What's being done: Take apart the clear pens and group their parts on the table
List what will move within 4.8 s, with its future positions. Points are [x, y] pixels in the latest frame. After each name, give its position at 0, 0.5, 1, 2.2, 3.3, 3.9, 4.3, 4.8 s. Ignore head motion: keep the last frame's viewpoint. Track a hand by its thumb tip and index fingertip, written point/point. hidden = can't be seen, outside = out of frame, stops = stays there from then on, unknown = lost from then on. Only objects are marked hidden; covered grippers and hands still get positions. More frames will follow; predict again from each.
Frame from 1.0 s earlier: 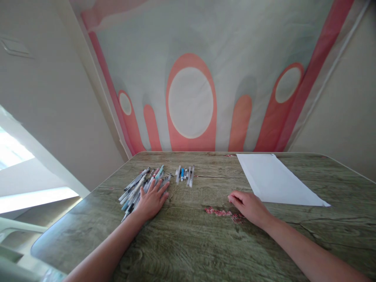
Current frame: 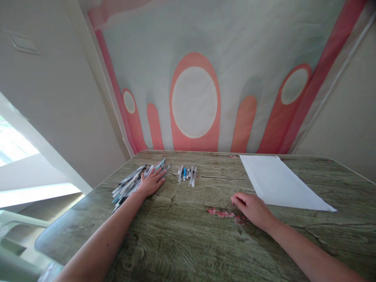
large pile of clear pens: [137, 183] [135, 179] [139, 175] [142, 171] [140, 170] stops
left hand: [164, 178]/[167, 171] [162, 173]/[164, 166] [135, 181]/[126, 170] [160, 177]/[162, 170] [140, 169]/[136, 160] [127, 165]/[119, 171] [143, 164]/[140, 159] [200, 180]/[203, 172]

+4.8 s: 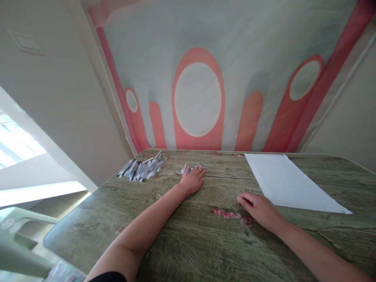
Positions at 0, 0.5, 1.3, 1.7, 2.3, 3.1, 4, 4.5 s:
small bunch of pen parts: [190, 171] [190, 171] [186, 169] [172, 167] [170, 165] [169, 168] stops
white sheet of paper: [286, 183] [286, 183] [286, 183] [286, 183] [286, 183] [286, 183] [296, 179] [245, 163]
left hand: [204, 179]/[207, 171] [201, 177]/[203, 171] [192, 175]/[195, 168] [178, 172]/[181, 166] [177, 170]/[181, 164] [256, 166]/[254, 169] unknown
right hand: [239, 199]/[240, 205] [240, 199]/[241, 206] [255, 189]/[253, 189] [263, 190]/[263, 186] [264, 189]/[267, 189] [266, 189]/[268, 188] [268, 189]/[266, 188] [263, 189]/[257, 188]

